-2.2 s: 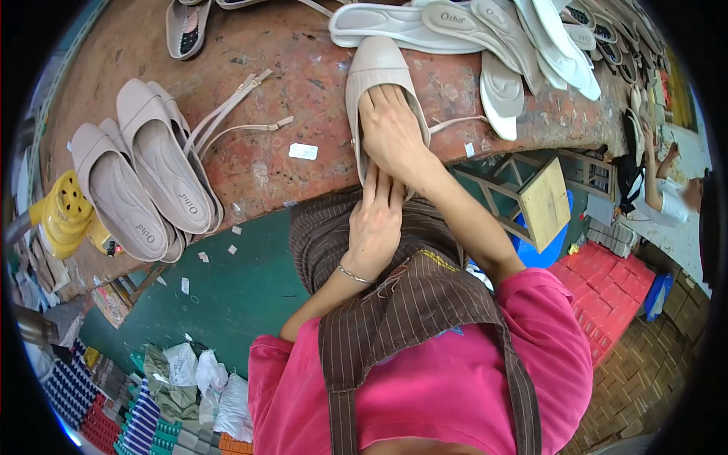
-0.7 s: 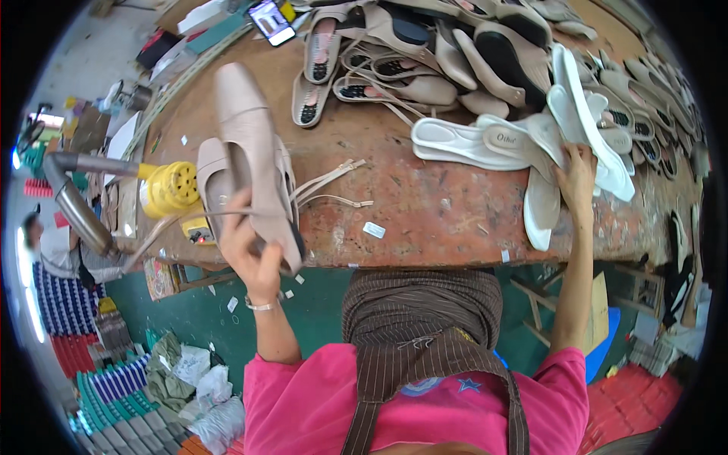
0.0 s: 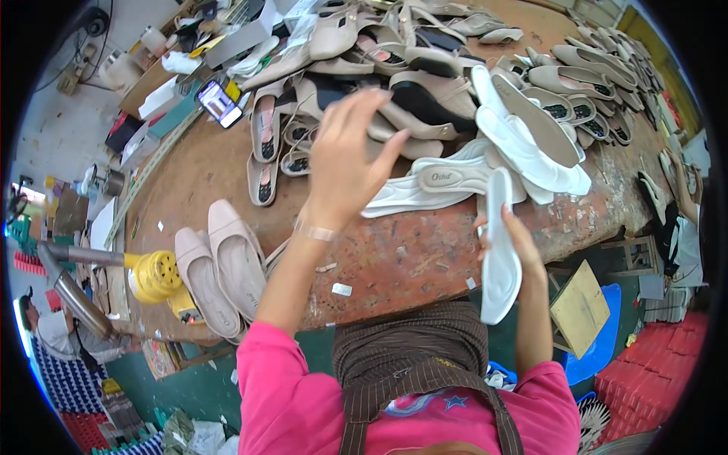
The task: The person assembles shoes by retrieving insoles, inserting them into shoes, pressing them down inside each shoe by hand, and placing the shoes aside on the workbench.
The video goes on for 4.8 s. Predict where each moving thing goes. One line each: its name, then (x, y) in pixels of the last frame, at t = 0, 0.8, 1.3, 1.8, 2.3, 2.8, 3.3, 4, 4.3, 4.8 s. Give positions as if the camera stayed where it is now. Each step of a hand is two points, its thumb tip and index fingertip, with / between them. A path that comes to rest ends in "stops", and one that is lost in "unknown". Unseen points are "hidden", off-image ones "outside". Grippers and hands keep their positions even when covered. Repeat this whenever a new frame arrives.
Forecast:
beige slingback shoe: (432, 102) (466, 97) (353, 307) (377, 280) (379, 282) (382, 285) (400, 264) (396, 251) (396, 247) (399, 244)
beige and white insole: (499, 245) (487, 243) (486, 247) (421, 277) (384, 281) (387, 282) (394, 259) (392, 263) (389, 270) (395, 267)
left hand: (398, 139)/(379, 103) (462, 140)/(458, 108) (394, 311)/(368, 293) (320, 294)/(306, 277) (337, 291)/(322, 276) (325, 278)/(324, 281) (388, 316)/(377, 321) (405, 322)/(407, 297) (404, 321)/(408, 295) (411, 316)/(406, 292)
right hand: (505, 206)/(482, 204) (507, 210)/(478, 202) (499, 211)/(467, 221) (407, 288)/(392, 275) (360, 291)/(346, 283) (363, 304)/(347, 294) (411, 231)/(419, 209) (396, 261)/(393, 235) (394, 262)/(396, 234) (391, 240)/(395, 230)

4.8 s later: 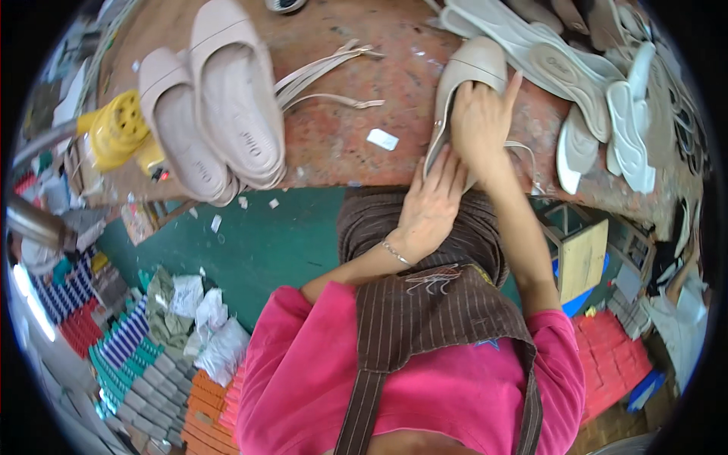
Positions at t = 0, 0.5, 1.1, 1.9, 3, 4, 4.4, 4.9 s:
beige slingback shoe: (466, 105) (323, 58) (160, 100) (165, 93) stops
beige slingback shoe: outside outside outside outside (446, 157) (472, 132) (464, 118) (458, 108)
beige and white insole: (452, 131) (337, 109) (162, 115) hidden (174, 129) stops
beige and white insole: (629, 136) (636, 136) (638, 158) (573, 179) (443, 158) (469, 134) (456, 163) (450, 132)
left hand: (455, 198)/(458, 166) (304, 159)/(283, 147) (181, 112)/(175, 121) outside (378, 160)/(361, 138) (452, 215)/(439, 211) (454, 235)/(457, 203) (454, 216)/(457, 187)
right hand: (462, 96)/(469, 87) (607, 148)/(625, 131) (634, 146)/(634, 125) (598, 151)/(563, 121) (415, 172)/(407, 155) (504, 121)/(512, 98) (460, 178)/(455, 141) (458, 117)/(464, 93)

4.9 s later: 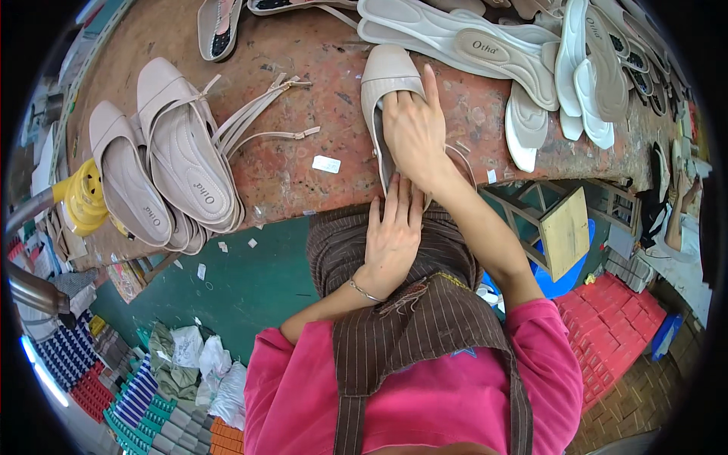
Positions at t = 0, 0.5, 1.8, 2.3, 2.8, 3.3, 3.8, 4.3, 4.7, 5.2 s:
beige slingback shoe: (394, 116) (398, 114) (103, 176) (108, 173) stops
beige slingback shoe: outside outside outside outside outside outside (385, 121) (387, 166) stops
beige and white insole: (389, 142) (398, 123) (107, 186) (118, 191) stops
beige and white insole: (507, 64) (507, 64) (512, 51) (589, 63) (577, 75) (619, 113) (657, 153) (436, 164) (393, 163) (398, 164)
left hand: (415, 223)/(412, 193) (415, 226)/(415, 194) (145, 200)/(139, 209) outside outside outside (244, 150)/(296, 138) (324, 186)/(304, 162) (328, 176)/(310, 157) (314, 160)/(314, 157)
right hand: (396, 125)/(398, 99) (387, 123)/(387, 79) (525, 83)/(535, 58) (564, 82)/(565, 70) (551, 74)/(544, 64) (587, 103)/(589, 79) (656, 141)/(667, 134) (422, 179)/(406, 161) (367, 182)/(355, 165) (368, 192)/(346, 176)

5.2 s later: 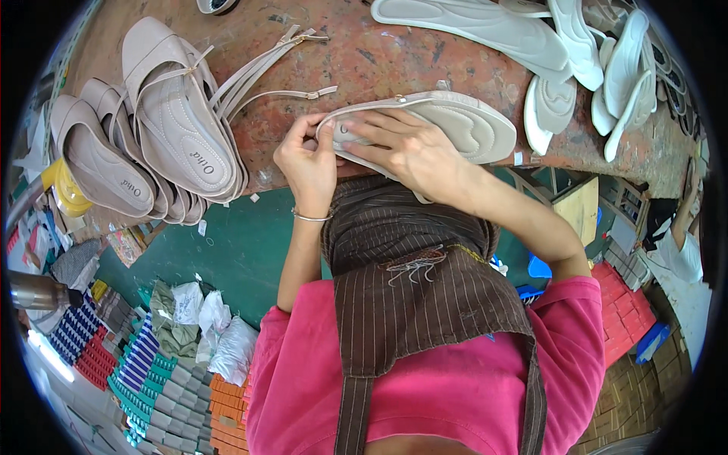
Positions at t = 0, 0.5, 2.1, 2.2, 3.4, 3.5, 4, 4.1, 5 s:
beige slingback shoe: (412, 136) (450, 119) (444, 79) (442, 81) (88, 173) stops
beige slingback shoe: hidden hidden hidden hidden hidden hidden (410, 25) (448, 172) (393, 142)
beige and white insole: (421, 133) (441, 104) (435, 103) (434, 104) (97, 185) stops
beige and white insole: (472, 28) (472, 28) (472, 28) (472, 28) (520, 118) (523, 122) (575, 144) (596, 159) (401, 139)
left hand: (327, 121)/(328, 118) (423, 190)/(407, 194) (455, 189)/(450, 159) (472, 174)/(457, 148) outside outside (236, 80)/(257, 28) (362, 111)/(398, 80) (328, 123)/(316, 115)
right hand: (386, 160)/(363, 142) (481, 81)/(493, 58) (444, 76)/(440, 71) (454, 75)/(439, 61) (535, 83)/(500, 53) (542, 85)/(501, 56) (600, 119)/(555, 80) (597, 140)/(570, 102) (370, 148)/(355, 129)

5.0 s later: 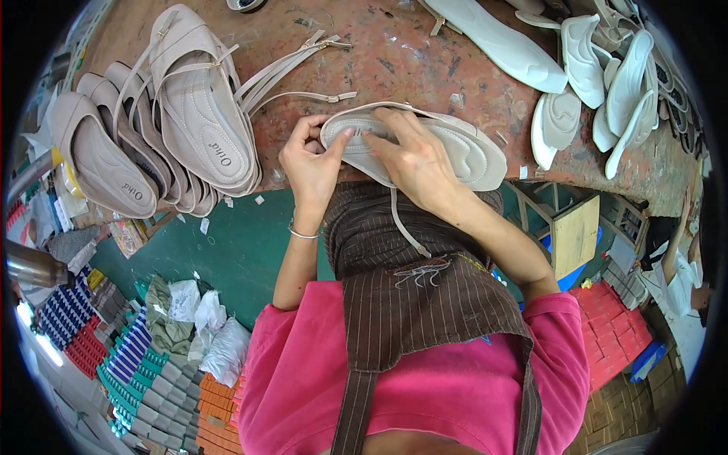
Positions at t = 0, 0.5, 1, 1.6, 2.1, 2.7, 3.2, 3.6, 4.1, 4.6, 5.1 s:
beige slingback shoe: (409, 148) (414, 143) (452, 108) (446, 103) (456, 105) (281, 79) (184, 104) stops
beige slingback shoe: hidden hidden hidden hidden hidden hidden hidden hidden (423, 141) (407, 146) (404, 144)
beige and white insole: (414, 148) (421, 142) (452, 159) (441, 120) (449, 126) (319, 109) (189, 117) stops
beige and white insole: (500, 41) (500, 41) (500, 41) (500, 41) (500, 41) (496, 36) (515, 116) (530, 149) (572, 106) (486, 169) (408, 141)
left hand: (344, 128)/(333, 120) (332, 122)/(330, 129) (448, 223)/(451, 195) (442, 215)/(444, 187) (438, 212)/(444, 180) (255, 214)/(223, 165) (243, 104)/(228, 90) unknown
right hand: (383, 155)/(371, 135) (416, 160)/(408, 135) (455, 188)/(452, 172) (444, 112)/(459, 86) (452, 85)/(460, 65) (496, 47)/(501, 24) (487, 106)/(478, 75) (520, 124)/(499, 106) (593, 43)/(542, 37) (440, 182)/(421, 159) (370, 162)/(357, 147)

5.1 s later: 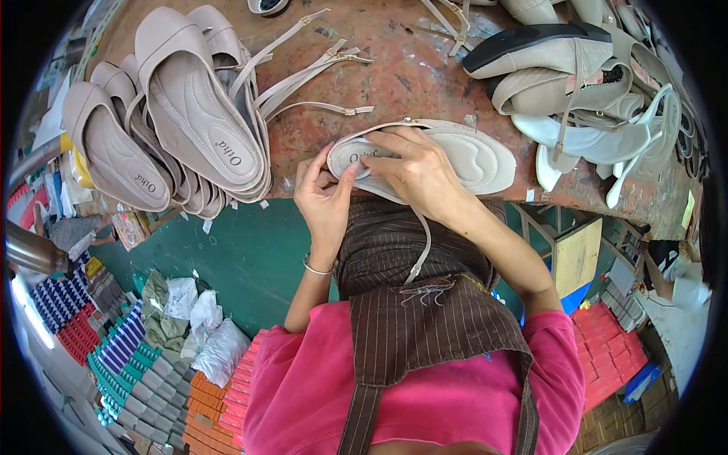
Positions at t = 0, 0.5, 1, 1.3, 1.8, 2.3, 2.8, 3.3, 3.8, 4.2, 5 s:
beige slingback shoe: (415, 162) (419, 159) (386, 130) (393, 116) (395, 112) (397, 108) (401, 108) (394, 102) (387, 115) (398, 126) (402, 136)
beige and white insole: (421, 160) (426, 157) (374, 129) (403, 171) (385, 135) (393, 119) (394, 133) (396, 116) (391, 136) (407, 146) (424, 171)
left hand: (350, 167)/(335, 144) (335, 147)/(334, 150) (378, 204)/(367, 212) (421, 230)/(412, 213) (418, 226)/(412, 193) (422, 225)/(423, 196) (419, 217)/(421, 189) (420, 187)/(407, 165) (354, 123)/(345, 112) (339, 99)/(343, 98) (306, 82)/(363, 65)
right hand: (381, 177)/(369, 162) (390, 185)/(375, 166) (381, 71)/(411, 19) (423, 202)/(418, 191) (383, 144)/(371, 105) (378, 142)/(372, 119) (380, 106)/(382, 86) (409, 176)/(392, 160) (450, 155)/(461, 125) (451, 147)/(457, 93) (477, 172)/(481, 128)

